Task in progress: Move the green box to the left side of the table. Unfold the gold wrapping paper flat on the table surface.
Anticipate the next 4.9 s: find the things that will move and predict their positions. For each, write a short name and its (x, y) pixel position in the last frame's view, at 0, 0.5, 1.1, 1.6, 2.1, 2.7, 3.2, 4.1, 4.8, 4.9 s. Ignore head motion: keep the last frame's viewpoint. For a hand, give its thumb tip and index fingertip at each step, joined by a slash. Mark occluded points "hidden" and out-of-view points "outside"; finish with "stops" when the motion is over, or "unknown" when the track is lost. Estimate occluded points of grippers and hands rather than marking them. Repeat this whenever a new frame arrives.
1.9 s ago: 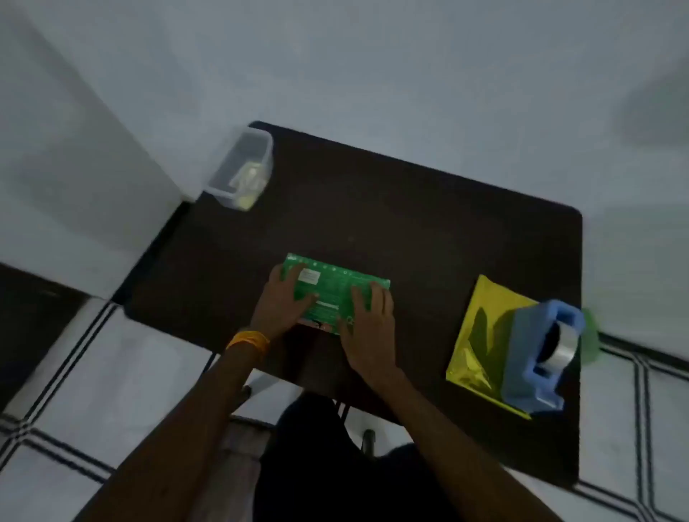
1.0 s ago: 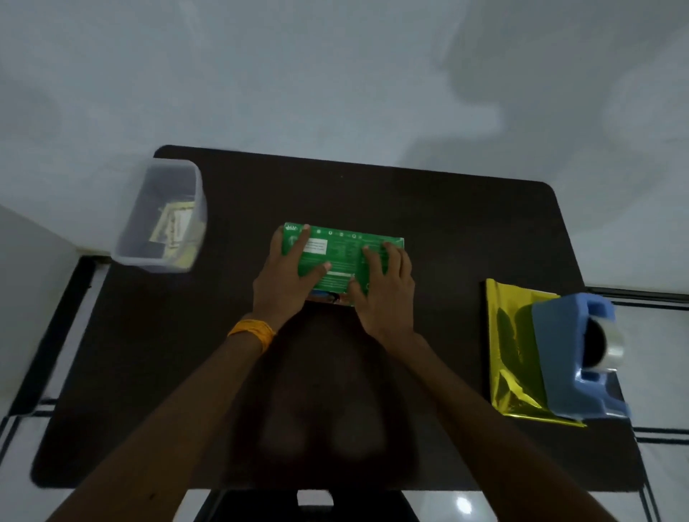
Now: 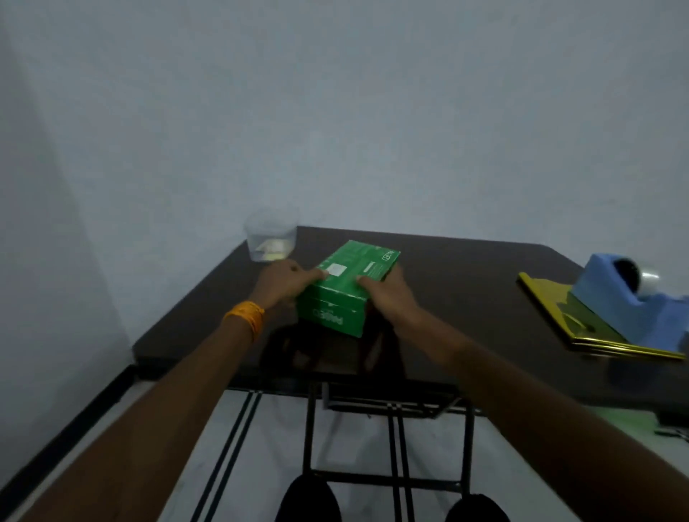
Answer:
green tissue box: (348, 285) (247, 285) (240, 287) stops
gold wrapping paper: (571, 315) (571, 315) (571, 315) (576, 313) (562, 307) (470, 292) (460, 287) (421, 284) (434, 286) (440, 290)
blue tape dispenser: (630, 301) (630, 301) (630, 301) (617, 296) (612, 296) (568, 293) (561, 291) (580, 293) stops
left hand: (329, 271)/(306, 287) (227, 279)/(220, 288) (455, 268)/(442, 263) (588, 302)/(559, 288) (558, 312)/(535, 293) (448, 297)/(431, 276) (501, 316)/(492, 308) (357, 254)/(355, 267) (366, 276)/(366, 274) (362, 282)/(366, 279)
right hand: (358, 281)/(375, 274) (252, 279)/(256, 269) (464, 278)/(477, 261) (635, 306)/(687, 290) (624, 308)/(657, 307) (576, 304)/(609, 300) (570, 278)/(595, 263) (473, 295)/(481, 302) (480, 280)/(483, 268) (492, 285)/(492, 273)

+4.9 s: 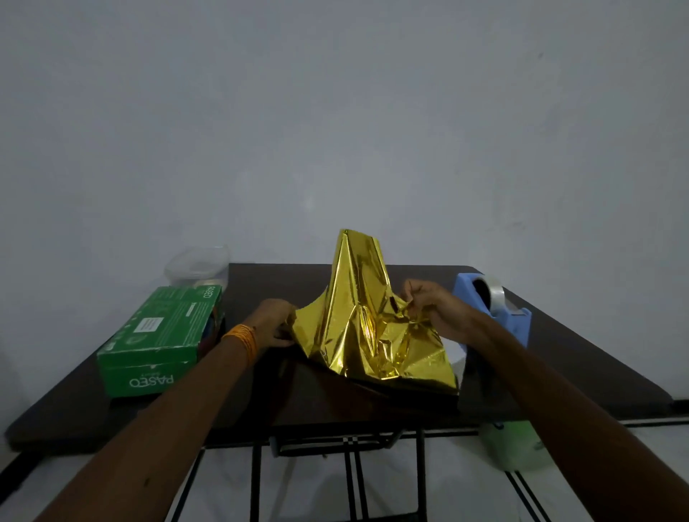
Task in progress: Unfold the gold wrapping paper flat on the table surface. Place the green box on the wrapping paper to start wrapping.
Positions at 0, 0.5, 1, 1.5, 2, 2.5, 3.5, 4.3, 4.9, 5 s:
green tissue box: (162, 338) (162, 338) (162, 338) (162, 338) (162, 338) (187, 348) (338, 303) (338, 311) (342, 318) (342, 318)
gold wrapping paper: (366, 323) (351, 318) (337, 325) (336, 344) (334, 345) (341, 358) (341, 358) (341, 358) (343, 376) (344, 379)
left hand: (294, 321)/(299, 317) (289, 297)/(292, 302) (267, 301)/(272, 306) (276, 323)/(280, 311) (315, 332)/(299, 324) (227, 312)/(182, 283) (310, 305)/(305, 292) (294, 283)/(283, 302) (284, 275)/(284, 271) (290, 277)/(288, 270)
right hand: (411, 314)/(410, 303) (395, 283)/(380, 302) (374, 329)/(376, 326) (372, 341)/(376, 327) (352, 336)/(362, 327) (266, 313)/(277, 301) (377, 284)/(381, 297) (387, 291)/(388, 301) (364, 277)/(362, 278) (357, 278)/(358, 276)

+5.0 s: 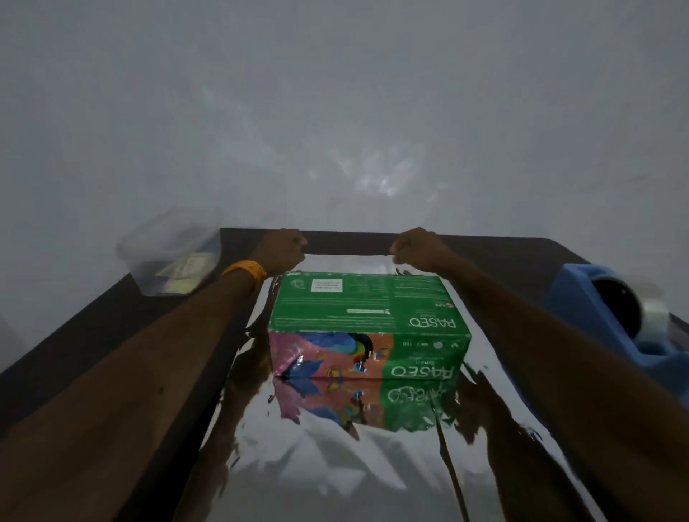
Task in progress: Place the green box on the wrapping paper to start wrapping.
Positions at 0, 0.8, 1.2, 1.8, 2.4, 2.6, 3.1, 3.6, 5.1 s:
gold wrapping paper: (371, 407) (374, 404) (373, 424) (365, 332) (378, 319) (372, 305) (373, 298) stops
left hand: (301, 256)/(300, 244) (297, 237)/(299, 234) (277, 260)/(288, 248) (265, 346)/(268, 321) (361, 336)/(362, 312) (359, 322)/(360, 303) (368, 321)/(356, 307) (356, 307)/(361, 299) (354, 311)/(360, 309)
right hand: (395, 259)/(395, 256) (406, 241)/(406, 237) (439, 267)/(434, 268) (481, 340)/(458, 326) (402, 341)/(391, 313) (396, 325)/(390, 306) (397, 322)/(395, 312) (391, 309)/(391, 305) (384, 322)/(386, 304)

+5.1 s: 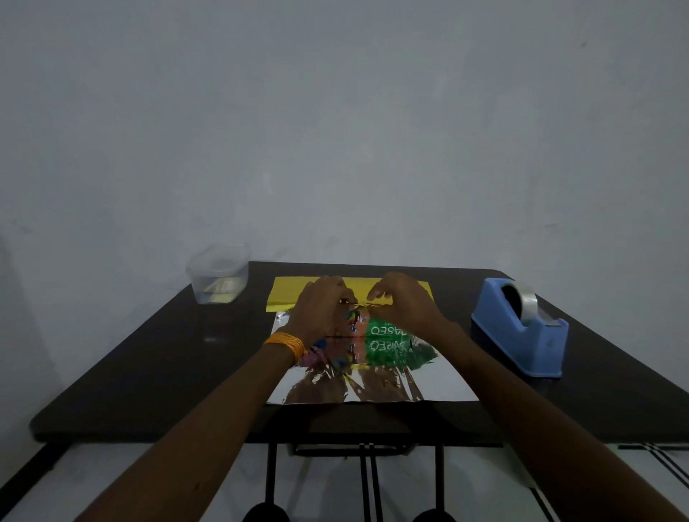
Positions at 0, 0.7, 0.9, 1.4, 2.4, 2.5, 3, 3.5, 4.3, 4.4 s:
gold wrapping paper: (358, 291) (362, 290) (371, 293) (374, 292) (367, 292) (367, 292) (370, 291) (369, 291) (359, 290) (358, 290)
left hand: (349, 305)/(353, 304) (356, 303)/(360, 295) (358, 305)/(361, 297) (360, 306)/(360, 300) (363, 304)/(362, 297) (363, 305)/(361, 296) (365, 303)/(364, 295) (362, 305)/(362, 297) (348, 309)/(353, 299) (349, 309)/(354, 299)
right hand: (368, 310)/(370, 299) (375, 309)/(374, 311) (372, 338)/(370, 339) (399, 306)/(396, 298) (408, 316)/(423, 298) (408, 319)/(421, 298) (408, 322)/(422, 294) (405, 294)/(405, 278) (369, 305)/(367, 296) (371, 304)/(366, 300)

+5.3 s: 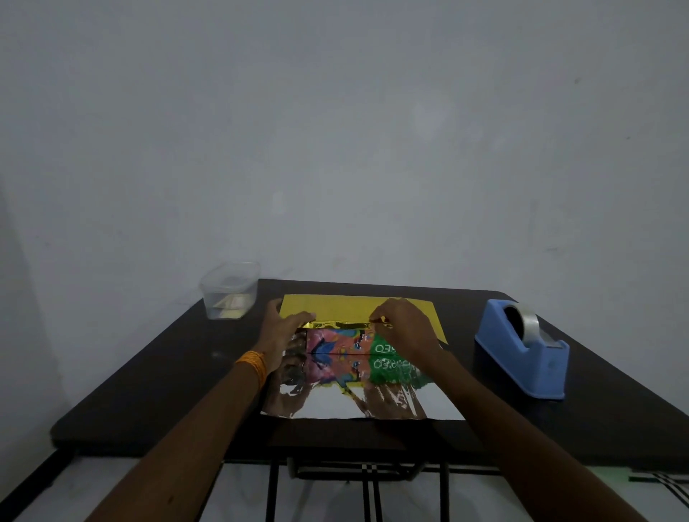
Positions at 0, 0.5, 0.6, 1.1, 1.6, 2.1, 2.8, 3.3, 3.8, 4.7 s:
gold wrapping paper: (353, 310) (354, 310) (355, 310) (362, 308) (364, 309) (369, 309) (373, 312) stops
blue tape dispenser: (522, 348) (522, 348) (522, 348) (522, 348) (522, 348) (522, 348) (503, 334) (502, 340) (489, 339) (487, 342)
left hand: (314, 316)/(291, 303) (307, 305)/(288, 290) (307, 298)/(293, 282) (349, 323)/(353, 314) (353, 322)/(355, 315) (360, 325)/(363, 307) (359, 326)/(363, 317) stops
right hand: (375, 320)/(371, 317) (374, 321)/(371, 319) (375, 322)/(372, 319) (372, 323)/(371, 314) (370, 325)/(370, 319) (369, 325)/(368, 320) (502, 324)/(524, 308) (497, 343)/(525, 341) (490, 312)/(501, 344) (495, 321)/(500, 324)

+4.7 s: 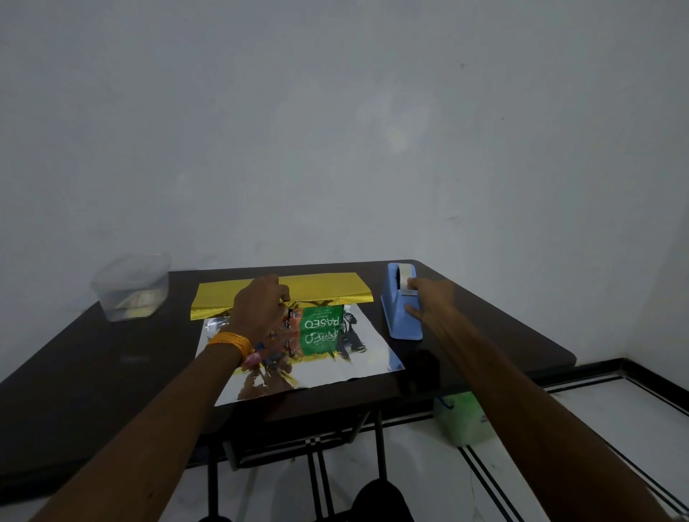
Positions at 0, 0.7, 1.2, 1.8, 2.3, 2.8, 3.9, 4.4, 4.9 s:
right hand: (406, 283)/(411, 286) (405, 297)/(408, 302) (400, 302)/(404, 314) (311, 308)/(313, 275) (298, 306)/(296, 267) (300, 294)/(301, 294) (296, 309)/(297, 317) (301, 315)/(316, 318) (307, 329)/(320, 325)

